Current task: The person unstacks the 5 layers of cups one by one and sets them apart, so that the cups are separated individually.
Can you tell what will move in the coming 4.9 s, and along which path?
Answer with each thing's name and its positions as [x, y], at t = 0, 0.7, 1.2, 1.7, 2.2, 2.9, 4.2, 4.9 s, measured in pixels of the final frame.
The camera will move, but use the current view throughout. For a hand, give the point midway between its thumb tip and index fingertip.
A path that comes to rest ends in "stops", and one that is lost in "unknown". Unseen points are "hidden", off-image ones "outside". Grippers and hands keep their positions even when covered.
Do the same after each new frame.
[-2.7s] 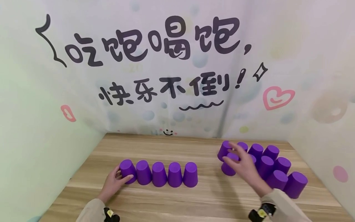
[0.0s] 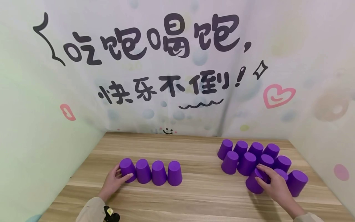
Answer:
purple plastic cup: [175, 173] [175, 173] [175, 173] [175, 173] [174, 173] [177, 174] [236, 177] [237, 177]
right hand: [255, 172] [256, 171] [241, 154] [190, 153] [173, 165] [175, 168] [234, 170] [238, 170]

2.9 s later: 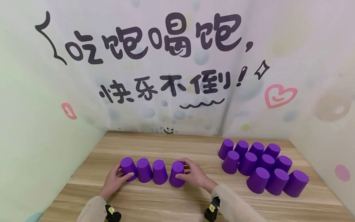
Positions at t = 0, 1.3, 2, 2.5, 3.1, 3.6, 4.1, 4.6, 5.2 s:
purple plastic cup: [177, 174] [237, 177] stops
purple plastic cup: [160, 172] [160, 172] [160, 172] [160, 172] [160, 172] [160, 172] [160, 172] [187, 153] [207, 148]
right hand: [176, 168] [235, 170] [239, 170] [240, 168] [203, 150] [161, 162] [158, 166] [185, 147] [207, 141]

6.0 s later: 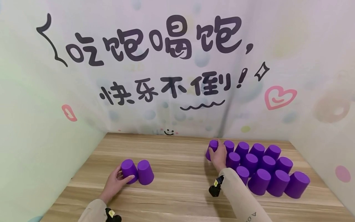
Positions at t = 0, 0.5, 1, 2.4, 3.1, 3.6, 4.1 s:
purple plastic cup: [145, 172] [145, 172] [145, 172] [163, 159] [211, 156] [215, 163] [215, 163]
right hand: [213, 143] [211, 136] [169, 141] [162, 152] [208, 148] [214, 154] [215, 155]

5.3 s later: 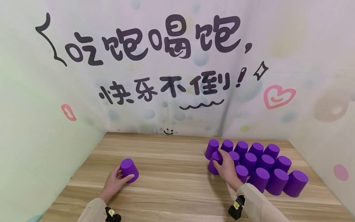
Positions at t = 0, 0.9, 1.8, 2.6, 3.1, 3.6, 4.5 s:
purple plastic cup: [129, 170] [129, 170] [129, 170] [140, 162] [194, 171] [218, 179] [221, 178]
left hand: [129, 168] [129, 168] [129, 168] [140, 160] [195, 167] [218, 176] [222, 176]

